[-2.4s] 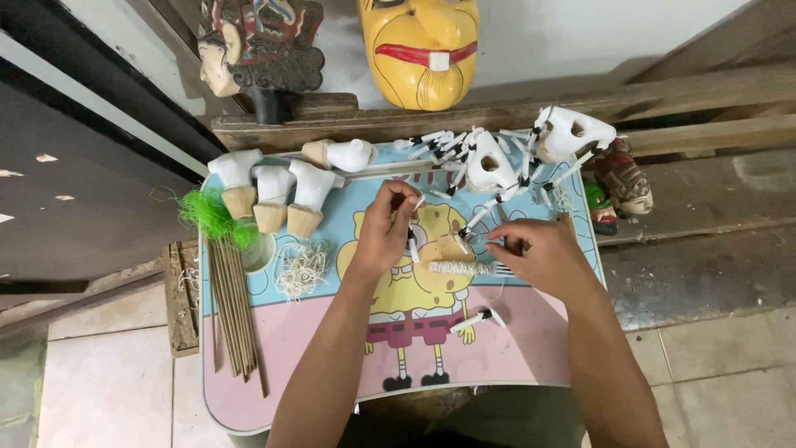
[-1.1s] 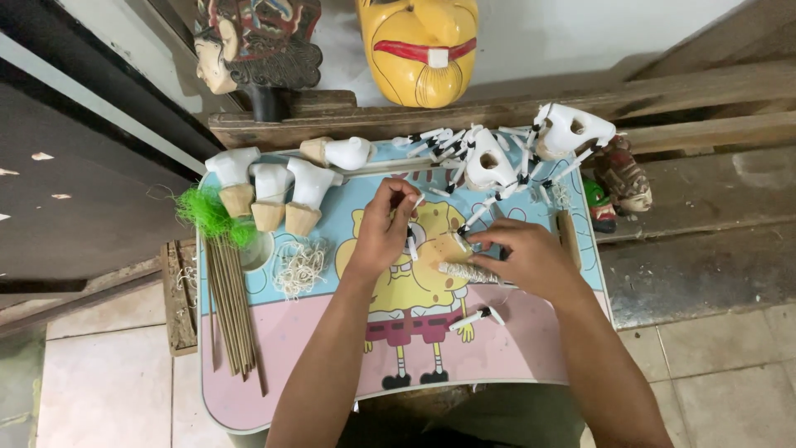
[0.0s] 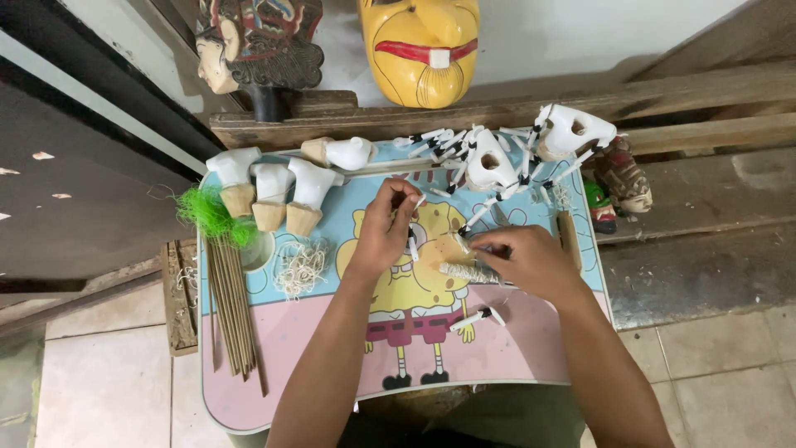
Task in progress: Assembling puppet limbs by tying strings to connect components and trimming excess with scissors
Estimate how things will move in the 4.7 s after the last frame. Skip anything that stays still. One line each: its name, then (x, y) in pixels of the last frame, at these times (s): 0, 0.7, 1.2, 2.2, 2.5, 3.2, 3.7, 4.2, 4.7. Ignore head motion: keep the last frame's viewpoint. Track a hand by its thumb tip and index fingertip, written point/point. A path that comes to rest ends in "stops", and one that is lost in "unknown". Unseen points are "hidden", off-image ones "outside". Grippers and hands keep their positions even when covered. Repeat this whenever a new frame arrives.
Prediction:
short piece of cream string: hidden hidden hidden (463, 237) (461, 236) (457, 233) (451, 235) (446, 243) (440, 245)
right hand: (482, 257)/(473, 246) (481, 240)/(476, 222) (481, 233)/(480, 217) (473, 245)/(476, 218) (466, 242)/(472, 226) (469, 243)/(473, 233) (450, 244)/(459, 223) (461, 236)/(462, 219) (454, 243)/(448, 224)

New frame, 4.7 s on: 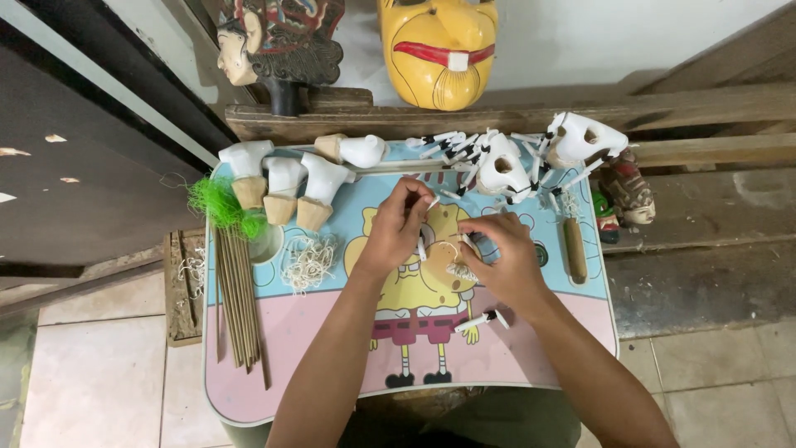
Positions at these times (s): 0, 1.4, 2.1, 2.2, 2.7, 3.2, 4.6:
wound bundle of cream string: (464, 271) (464, 271) (476, 255) (473, 251) (468, 248) (466, 249) (453, 254)
short piece of cream string: (448, 246) (496, 243) hidden hidden hidden hidden hidden
left hand: (427, 197)/(428, 199) (413, 188)/(416, 192) (400, 185)/(405, 190) (398, 183)/(404, 187) (394, 184)/(398, 187) (392, 181)/(397, 186) (397, 186)/(401, 190)
right hand: (462, 244)/(457, 226) (505, 255)/(513, 259) (499, 253)/(499, 256) (494, 251)/(497, 248) (474, 248)/(467, 241) (468, 265)/(473, 256) (457, 261)/(450, 237)

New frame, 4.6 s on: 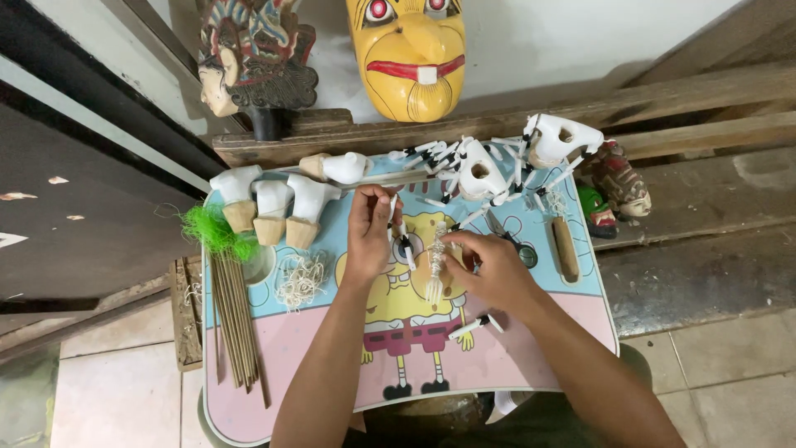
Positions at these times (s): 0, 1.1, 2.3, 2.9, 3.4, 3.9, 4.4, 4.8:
white jointed puppet arm with black band: (404, 241) (404, 240) (402, 240) (421, 241) (407, 244) (405, 241) (405, 241) (409, 251)
white jointed puppet arm with black band: (456, 227) (456, 227) (457, 225) (440, 231) (427, 226) (429, 239) (433, 245) (438, 247)
left hand: (382, 196)/(386, 199) (381, 194)/(385, 199) (390, 200)/(396, 204) (434, 225)/(434, 225) (403, 206)/(407, 211) (385, 196)/(388, 198) (436, 245)/(425, 197) (439, 243)/(446, 222)
right hand: (446, 264)/(438, 241) (453, 251)/(448, 239) (447, 261)/(445, 244) (440, 238)/(444, 224) (454, 229)/(451, 217) (450, 234)/(450, 220) (438, 244)/(442, 224) (441, 244)/(446, 224)

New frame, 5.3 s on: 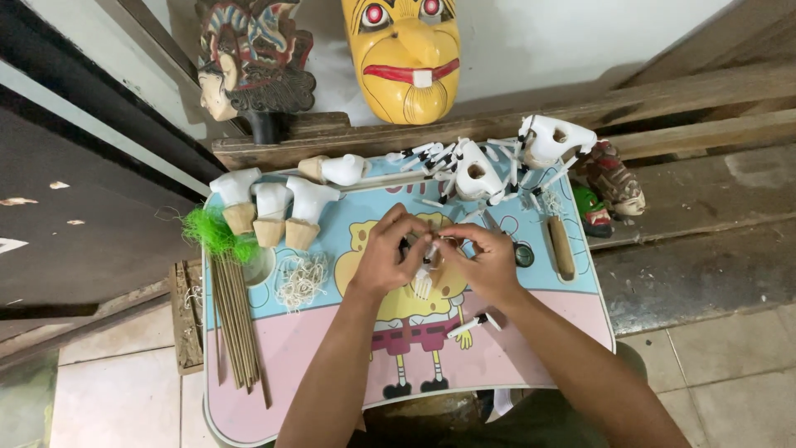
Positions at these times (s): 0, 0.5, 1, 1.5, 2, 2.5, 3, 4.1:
white jointed puppet arm with black band: (404, 246) (406, 253) (409, 260) (411, 266) (407, 261) (409, 264) (408, 262) (404, 255)
short piece of cream string: (437, 241) (437, 246) (441, 258) (443, 248) (433, 228) (436, 230) (436, 232) (442, 241)
left hand: (431, 235)/(428, 235) (430, 240)/(391, 261) (446, 267)/(439, 209) (443, 246)/(439, 228) (432, 231)/(431, 217) (436, 237)/(437, 225) (429, 235)/(430, 226) (416, 224)/(422, 221)
right hand: (438, 244)/(442, 233) (437, 253)/(439, 242) (441, 250)/(448, 231) (448, 241)/(450, 221) (444, 244)/(442, 224) (454, 237)/(449, 240) (448, 244)/(448, 249) (467, 264)/(474, 275)

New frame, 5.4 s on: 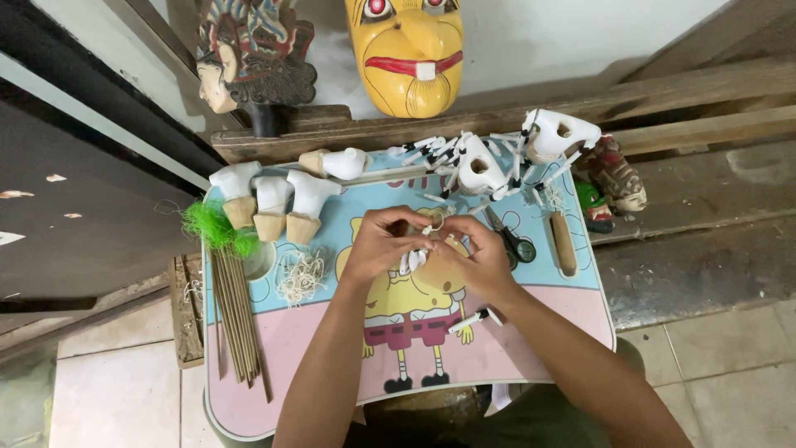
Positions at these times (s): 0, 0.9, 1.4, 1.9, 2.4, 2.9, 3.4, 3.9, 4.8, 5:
white jointed puppet arm with black band: (415, 255) (417, 246) (410, 244) (409, 240) (401, 241) (414, 249) (417, 244) (427, 243) (440, 253) (440, 251)
short piece of cream string: (432, 228) (435, 231) (427, 223) (426, 221) (420, 215) (438, 229) (440, 226) stops
left hand: (434, 253)/(429, 228) (431, 233)/(430, 225) (428, 233)/(425, 220) (422, 228)/(412, 216) (421, 222)/(411, 214) (436, 239)/(429, 227) (437, 228)/(434, 215) (427, 218)/(432, 216) (423, 234)/(437, 196) (434, 226)/(438, 213)
right hand: (428, 250)/(437, 227) (441, 241)/(444, 257) (450, 234)/(453, 226) (440, 234)/(434, 227) (459, 226)/(447, 203) (424, 246)/(435, 216) (422, 240)/(440, 210) (431, 231)/(441, 219) (433, 231)/(441, 216) (432, 229)/(440, 211)

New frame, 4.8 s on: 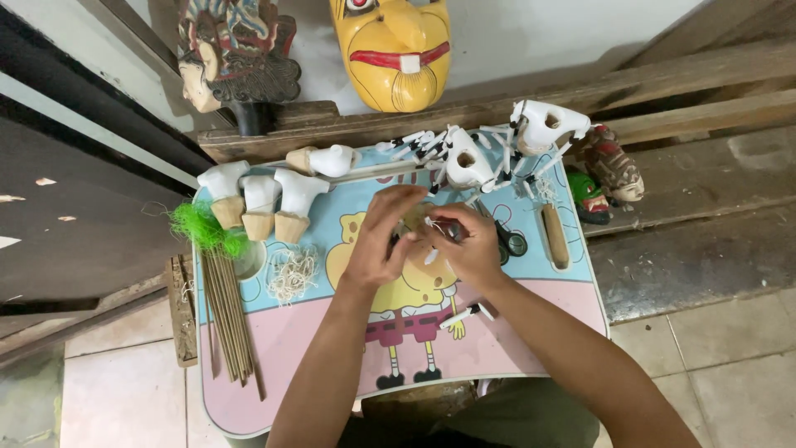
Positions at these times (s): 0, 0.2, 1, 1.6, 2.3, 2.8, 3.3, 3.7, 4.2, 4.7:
white jointed puppet arm with black band: (433, 250) (433, 249) (427, 262) (436, 257) (429, 247) (418, 247) (415, 242) (421, 261) (434, 248) (450, 241)
short piece of cream string: (433, 225) (434, 221) (429, 235) (419, 226) (418, 223) (416, 220) (418, 214) (426, 233) (426, 223) (436, 216)
left hand: (412, 231)/(426, 194) (426, 224)/(430, 210) (416, 232)/(388, 248) (395, 218)/(372, 243) (421, 236)/(419, 223) (410, 221)/(409, 217) (402, 216)/(400, 216) (421, 233)/(419, 235) (406, 217)/(410, 218) (409, 216)/(410, 213)
right hand: (426, 228)/(433, 213) (424, 226)/(432, 208) (418, 244)/(425, 230) (427, 235)/(432, 219) (426, 234)/(433, 222) (432, 225)/(431, 215) (440, 219)/(436, 206) (415, 245)/(421, 223) (429, 230)/(431, 213) (447, 219)/(446, 211)

